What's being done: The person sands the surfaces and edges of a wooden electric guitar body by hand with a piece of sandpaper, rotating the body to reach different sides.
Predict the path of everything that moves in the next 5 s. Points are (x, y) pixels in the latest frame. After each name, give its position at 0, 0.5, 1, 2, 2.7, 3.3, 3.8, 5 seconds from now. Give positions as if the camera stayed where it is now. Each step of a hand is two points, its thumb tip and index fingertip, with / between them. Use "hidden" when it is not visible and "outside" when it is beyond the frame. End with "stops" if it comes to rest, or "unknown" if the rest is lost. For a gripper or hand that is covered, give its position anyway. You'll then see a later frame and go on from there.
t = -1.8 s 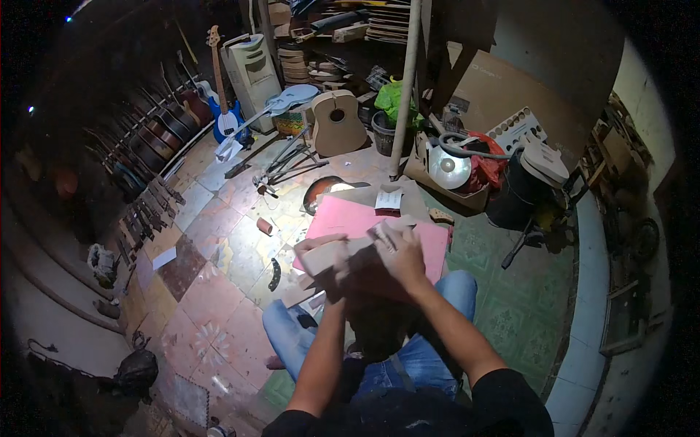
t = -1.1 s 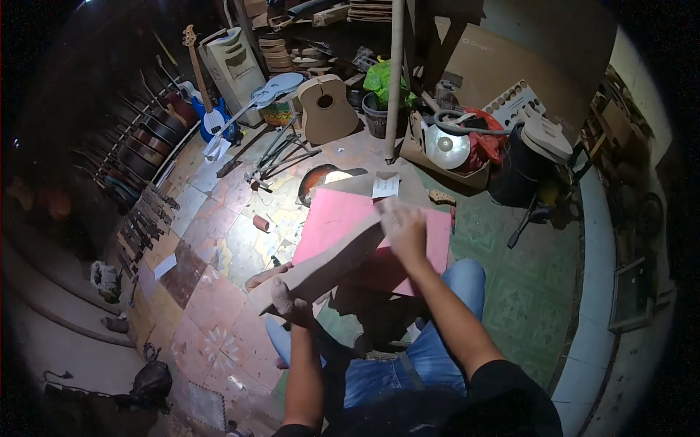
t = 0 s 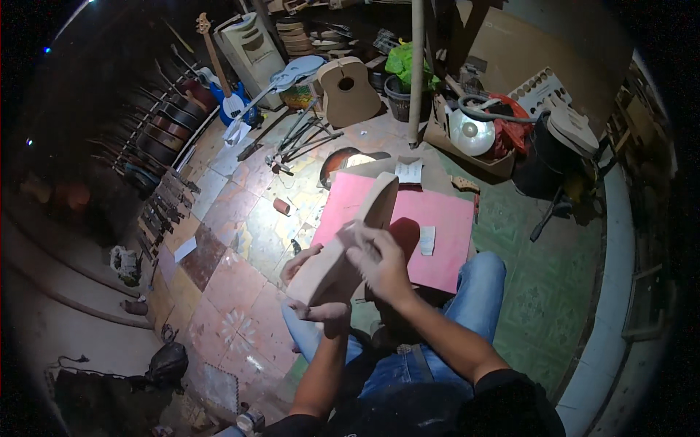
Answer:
unfinished wooden electric guitar body: (343, 257) (348, 242) (351, 253) (355, 255) (347, 253) (352, 252) (344, 247) (407, 213)
brown piece of sandpaper: (349, 233) (318, 262) (332, 272) (416, 188) (405, 188) (416, 197) (417, 207) (463, 181)
white brush used as sanding block: (365, 245) (338, 269) (353, 278) (428, 197) (417, 193) (430, 217) (427, 232) (455, 168)
left hand: (288, 314)/(301, 255) (295, 293)/(304, 256) (333, 302)/(319, 270) (308, 286)/(294, 281) (292, 284)/(279, 284) (273, 283)/(266, 275) (236, 272)/(243, 261) (331, 244)/(347, 260)
right hand: (350, 253)/(355, 232) (330, 291)/(329, 261) (346, 290)/(343, 256) (416, 197)/(419, 184) (408, 200)/(411, 189) (418, 202)/(414, 196) (426, 206)/(415, 204) (466, 191)/(455, 161)

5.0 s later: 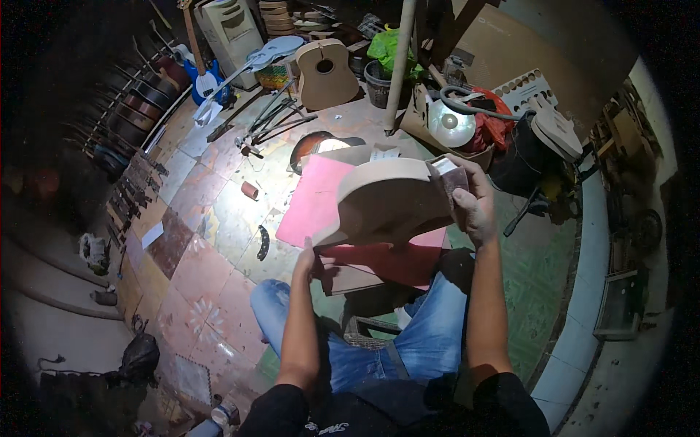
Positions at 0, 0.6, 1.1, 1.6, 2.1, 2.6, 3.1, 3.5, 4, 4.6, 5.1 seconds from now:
unfinished wooden electric guitar body: (388, 208) (392, 227) (404, 225) (393, 221) (414, 222) (426, 237) (422, 250) (413, 249) (404, 247) (412, 255) (398, 218)
brown piece of sandpaper: (453, 181) (444, 182) (445, 180) (406, 200) (459, 169) (407, 246) (463, 190) (460, 190) (406, 236) (451, 184) (461, 138)
white brush used as sanding block: (445, 167) (459, 185) (455, 195) (416, 221) (469, 177) (416, 262) (478, 195) (475, 195) (417, 256) (471, 209) (478, 174)
left hand: (307, 233)/(323, 250) (369, 244)/(358, 210) (393, 244)/(374, 214) (386, 242)/(366, 212) (397, 253)/(378, 222) (403, 274)/(389, 245) (407, 273)/(391, 244) (387, 287)/(373, 257) (386, 282)/(367, 256) (391, 295)/(374, 269) (362, 265)/(328, 251)
right hand: (455, 192)/(446, 160) (446, 197)/(452, 170) (442, 195)/(454, 178) (403, 223)/(416, 203) (454, 182)/(461, 173) (411, 267)/(420, 235) (460, 206)/(468, 188) (456, 209)/(460, 188) (408, 263)/(413, 234) (459, 184)/(454, 172) (470, 150)/(459, 134)

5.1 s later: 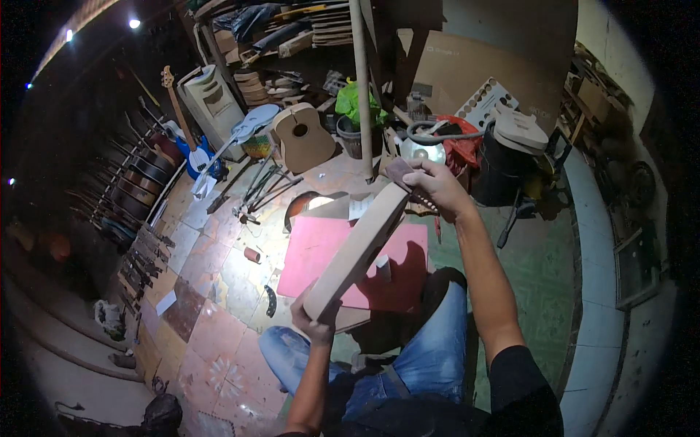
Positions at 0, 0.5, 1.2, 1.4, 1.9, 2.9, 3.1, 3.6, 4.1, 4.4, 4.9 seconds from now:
unfinished wooden electric guitar body: (359, 251) (334, 288) (332, 282) (323, 291) (335, 306) (337, 317) (330, 313) (334, 307) (328, 307) (335, 299) (318, 296)
brown piece of sandpaper: (398, 170) (329, 248) (379, 225) (357, 253) (381, 236) (370, 281) (340, 321) (360, 283) (349, 292) (385, 238) (352, 261)
white brush used as sanding block: (421, 197) (349, 257) (390, 227) (368, 259) (393, 240) (386, 282) (365, 327) (378, 291) (367, 301) (398, 241) (364, 268)
left hand: (339, 298)/(307, 290) (344, 290)/(320, 266) (323, 314)/(296, 296) (318, 322)/(292, 305) (341, 337)/(318, 320) (353, 354)/(332, 334) (348, 343)/(324, 327) (344, 336)/(320, 318) (338, 337)/(311, 320) (328, 336)/(301, 320) (307, 325)/(281, 311)
right hand: (407, 178)/(398, 167) (345, 269)/(343, 234) (381, 234)/(386, 220) (363, 264)/(362, 247) (387, 243)/(390, 231) (373, 300)/(373, 281) (361, 337)/(360, 308) (368, 302)/(370, 278) (360, 314)/(358, 290) (385, 255)/(391, 237) (360, 272)/(363, 255)

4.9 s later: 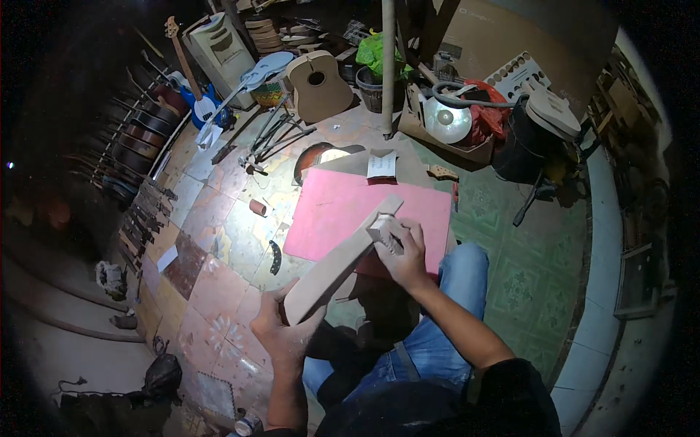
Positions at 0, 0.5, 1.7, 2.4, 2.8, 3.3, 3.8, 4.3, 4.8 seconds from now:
unfinished wooden electric guitar body: (337, 268) (340, 247) (370, 249) (365, 268) (358, 266) (353, 255) (384, 215) (414, 222) (411, 235)
brown piece of sandpaper: (376, 226) (401, 187) (417, 191) (394, 227) (398, 219) (418, 201) (427, 140) (394, 238) (401, 226)
white brush used as sanding block: (388, 236) (411, 198) (430, 197) (407, 234) (409, 228) (427, 230) (454, 178) (414, 240) (422, 229)
left hand: (321, 301)/(292, 284) (307, 284)/(282, 265) (354, 286)/(323, 266) (354, 304)/(326, 281) (347, 306)/(318, 284) (312, 306)/(280, 281) (349, 260)/(332, 252) (400, 263)/(387, 235) (384, 238)/(390, 238)
right hand: (384, 240)/(390, 222) (396, 196)/(404, 186) (415, 203)/(420, 190) (409, 226)/(416, 208) (412, 224)/(417, 208) (427, 203)/(412, 205) (444, 145)/(430, 138) (404, 259)/(397, 230) (412, 248)/(411, 221)

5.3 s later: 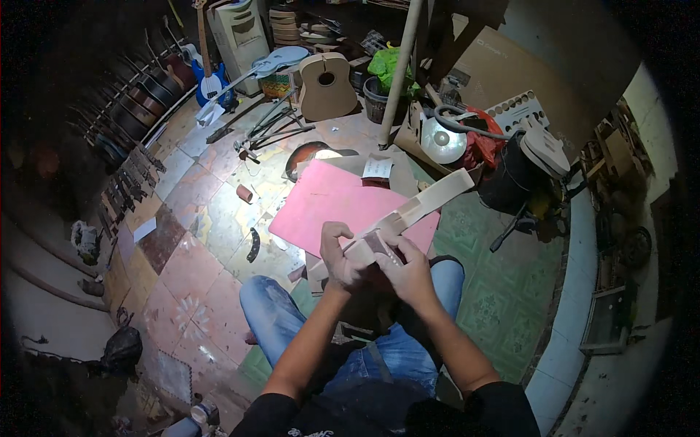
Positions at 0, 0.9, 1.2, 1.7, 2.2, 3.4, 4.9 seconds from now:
unfinished wooden electric guitar body: (388, 229) (396, 234) (397, 234) (371, 215) (354, 213) (378, 261) (343, 247)
brown piece of sandpaper: (377, 243) (377, 261) (372, 253) (410, 240) hidden (471, 262) (380, 302)
white brush used as sanding block: (390, 252) (393, 283) (384, 264) (413, 266) hidden hidden hidden
left hand: (366, 263)/(351, 236) (358, 263)/(354, 260) (345, 247)/(342, 247) (317, 207)/(307, 203) (313, 225)/(296, 213) (327, 269)/(319, 253) (340, 260)/(326, 255)
right hand: (379, 254)/(384, 236) (379, 274)/(381, 253) (374, 267)/(385, 246) (424, 240)/(407, 241) (392, 258)/(395, 259) (457, 269)/(465, 232) (372, 315)/(383, 279)

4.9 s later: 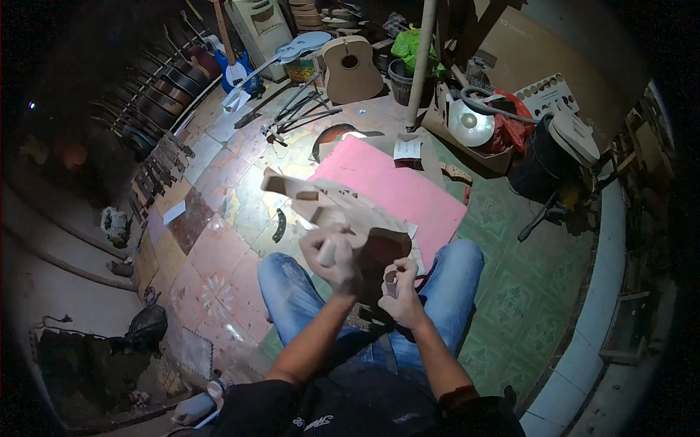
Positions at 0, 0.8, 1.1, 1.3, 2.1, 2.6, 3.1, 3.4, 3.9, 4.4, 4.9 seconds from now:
unfinished wooden electric guitar body: (348, 224) (374, 199) (370, 197) (370, 193) (366, 196) (361, 194) (351, 210) (344, 219) (338, 222) stops
brown piece of sandpaper: (390, 284) (369, 243) (363, 225) (361, 228) (352, 230) (345, 236) (332, 242) (319, 255) (363, 247) (317, 252) (352, 251)
left hand: (343, 237)/(332, 232) (320, 219)/(331, 228) (320, 220)/(324, 230) (317, 221)/(327, 231) (303, 222)/(308, 233) (296, 222)/(302, 230) (280, 234)/(294, 239) (271, 252)/(286, 255) (267, 258)/(283, 259) (260, 269)/(279, 260) (262, 272)/(274, 267)
right hand: (382, 296)/(395, 261) (379, 255)/(374, 235) (372, 243)/(367, 221) (367, 242)/(362, 220) (355, 247)/(349, 233) (351, 249)/(343, 231) (337, 273)/(336, 249) (336, 285)/(330, 262) (352, 279)/(346, 253) (339, 284)/(326, 255) (346, 275)/(331, 249)

